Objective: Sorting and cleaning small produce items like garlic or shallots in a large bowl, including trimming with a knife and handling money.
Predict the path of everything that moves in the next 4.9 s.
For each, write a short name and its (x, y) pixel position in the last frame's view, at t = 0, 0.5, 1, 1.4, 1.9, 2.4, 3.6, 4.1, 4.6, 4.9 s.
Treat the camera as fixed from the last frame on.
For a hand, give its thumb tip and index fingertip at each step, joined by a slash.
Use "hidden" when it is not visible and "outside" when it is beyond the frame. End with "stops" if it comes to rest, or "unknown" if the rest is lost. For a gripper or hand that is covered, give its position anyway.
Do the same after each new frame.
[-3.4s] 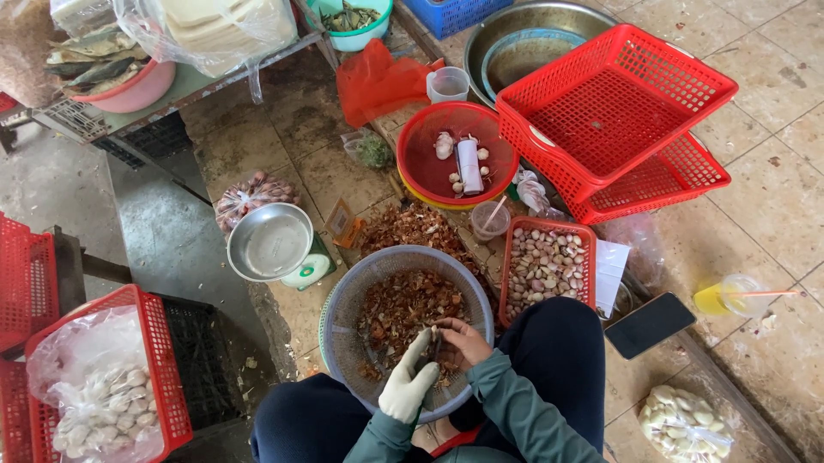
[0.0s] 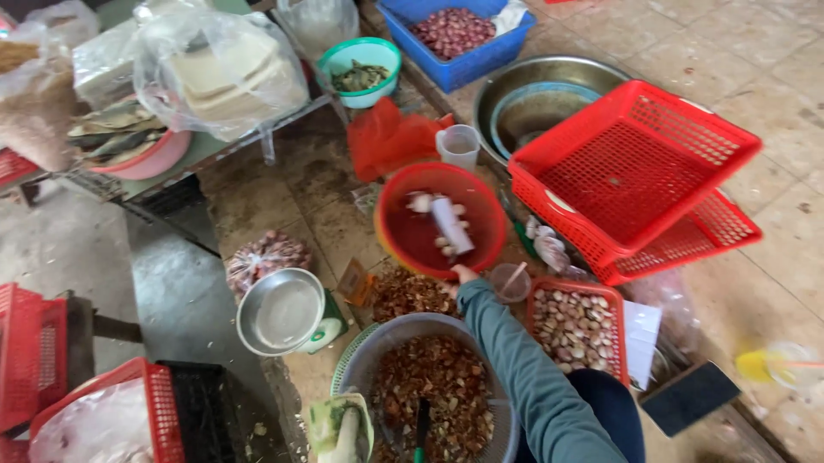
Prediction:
round red colander: (442, 219) (409, 371) (419, 385) (371, 347) (338, 331) (337, 325) (333, 321) (327, 319) (315, 320) (313, 322)
yellow colander with banknotes: (389, 244) (403, 291) (419, 348) (437, 408) (440, 389) (440, 381) (437, 391) stops
green banknote: hidden (301, 369) (286, 379) (272, 389) (253, 406) (255, 404) (257, 402) (253, 400) (244, 410) (241, 412)
right hand: (450, 259)/(458, 266) (483, 396)/(475, 393) (495, 404)/(520, 374) (501, 394)/(523, 360) (505, 399)/(519, 357) (502, 393)/(522, 353) unknown

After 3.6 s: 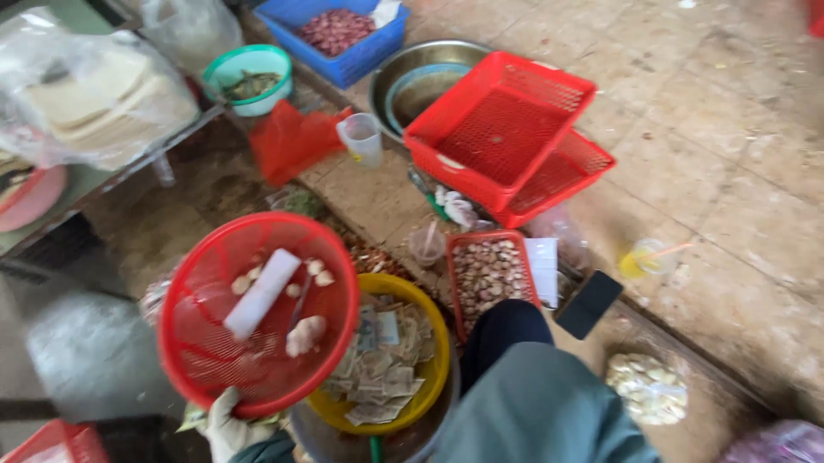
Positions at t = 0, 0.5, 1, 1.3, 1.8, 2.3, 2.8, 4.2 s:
round red colander: (259, 313) (252, 311) (243, 313) (241, 316) (242, 315) (245, 315) (283, 320) (367, 368)
green banknote: (196, 418) (191, 417) (181, 426) (178, 429) (177, 429) (179, 428) (194, 411) (349, 377)
light blue banknote: (386, 328) (386, 328) (386, 328) (382, 328) (379, 350) (391, 357) (391, 357) hidden
left hand: (236, 396)/(223, 374) (228, 395)/(207, 394) (217, 403)/(191, 409) (217, 406)/(188, 410) (217, 407)/(188, 409) (219, 405)/(185, 410) (244, 392)/(201, 391) (329, 378)/(329, 362)

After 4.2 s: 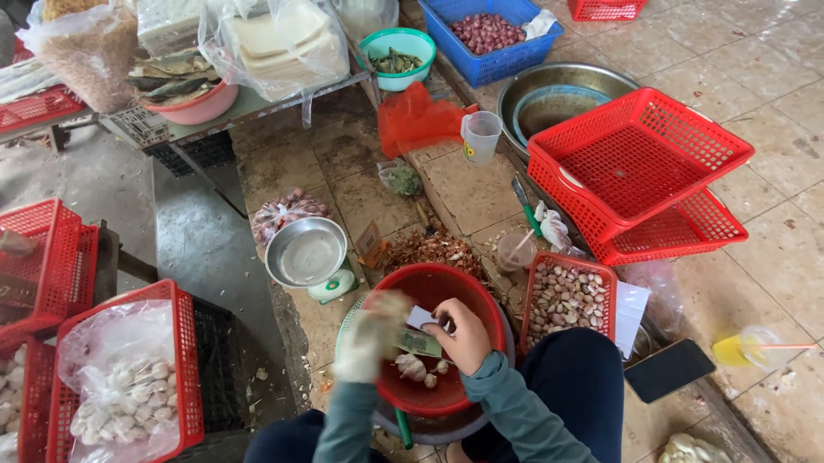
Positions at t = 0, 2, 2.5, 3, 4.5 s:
round red colander: (435, 338) (436, 221) (477, 193) (474, 184) (474, 184)
yellow colander with banknotes: hidden (417, 279) (452, 234) stops
green-handled knife: (404, 427) (404, 427) (404, 427) (404, 427) (406, 383)
green banknote: (415, 341) (471, 178) stops
right hand: (425, 330)/(438, 318) (461, 259)/(480, 256) (465, 227)/(477, 240) (440, 277)/(444, 274) (458, 352)/(449, 347)

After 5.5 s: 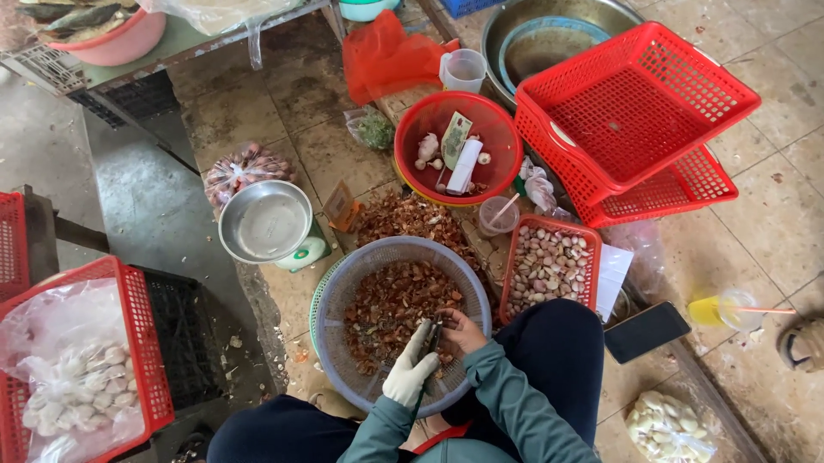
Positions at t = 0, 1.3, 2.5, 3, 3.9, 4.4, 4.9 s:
green-handled knife: (426, 354) (435, 364) (423, 388) (423, 385) (427, 386) (426, 384) (417, 384)
left hand: (432, 359)/(428, 324) (434, 359)/(432, 325) (420, 349)/(415, 317) (425, 352)/(424, 320) (426, 351)/(425, 321) (424, 349)/(419, 319) (408, 344)/(396, 319)
right hand: (438, 327)/(437, 311) (441, 327)/(441, 313) (440, 330)/(435, 315) (438, 335)/(438, 316) (437, 331)/(435, 313) (441, 329)/(437, 313) (466, 302)/(464, 297)

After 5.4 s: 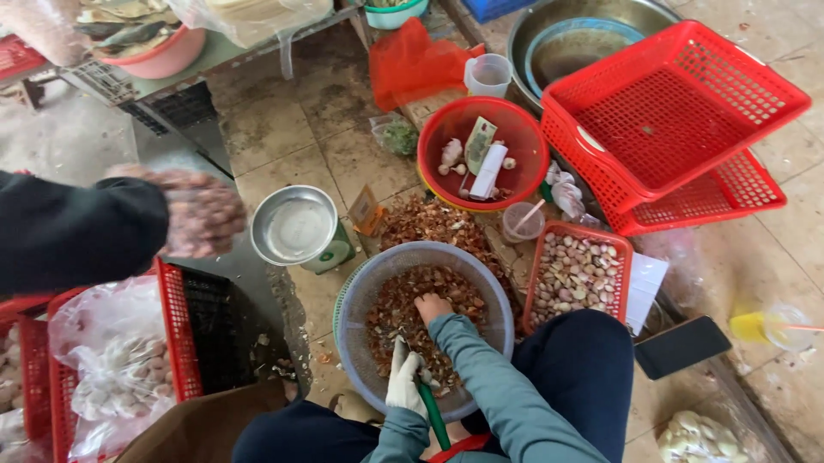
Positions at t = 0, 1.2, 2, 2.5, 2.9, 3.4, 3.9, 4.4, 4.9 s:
green-handled knife: (424, 390) (435, 388) (427, 388) (409, 386) (418, 385) (419, 383) (384, 376) (387, 384) (401, 381)
small shallot: hidden hidden hidden hidden (442, 312) (459, 317) hidden hidden hidden
left hand: (411, 356)/(397, 338) (433, 353)/(424, 322) (415, 347)/(404, 323) (396, 348)/(382, 326) (413, 348)/(401, 321) (414, 346)/(403, 317) (373, 334)/(351, 311) (375, 340)/(357, 319) (397, 352)/(382, 324)
right hand: (428, 309)/(423, 304) (459, 323)/(455, 316) (508, 296)/(503, 292) (456, 305)/(452, 294) (441, 318)/(443, 309) (468, 316)/(459, 312) (434, 367)/(422, 329) (454, 303)/(442, 295) (420, 348)/(416, 341)

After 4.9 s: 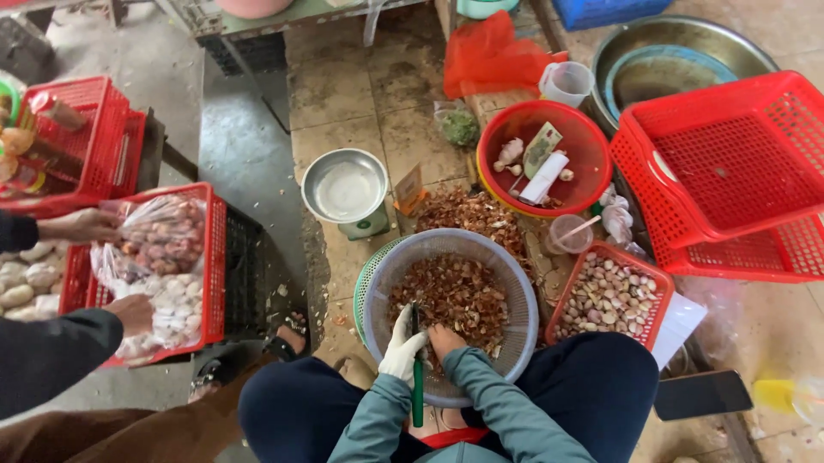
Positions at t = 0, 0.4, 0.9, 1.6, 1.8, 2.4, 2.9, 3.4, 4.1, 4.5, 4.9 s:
green-handled knife: (417, 365) (420, 369) (441, 307) (578, 106) (564, 164) (463, 329) (454, 338) (480, 323) (478, 321) (450, 343) (457, 349)
left hand: (420, 337)/(409, 307) (424, 342)/(414, 311) (457, 273)/(450, 233) (605, 94)/(598, 20) (601, 152)/(603, 84) (484, 322)/(495, 290) (478, 299)/(476, 282) (492, 331)/(500, 293) (487, 325)/(494, 304) (475, 315)/(481, 284) (486, 328)/(489, 293)
right hand: (435, 340)/(431, 332) (430, 335)/(430, 333) (454, 335)/(453, 328) (487, 325)/(487, 313) (496, 312)/(498, 301) (504, 306)/(503, 303) (502, 302)/(506, 292) (506, 309)/(509, 303) (496, 314)/(495, 302) (494, 311)/(495, 297) (501, 308)/(506, 303)

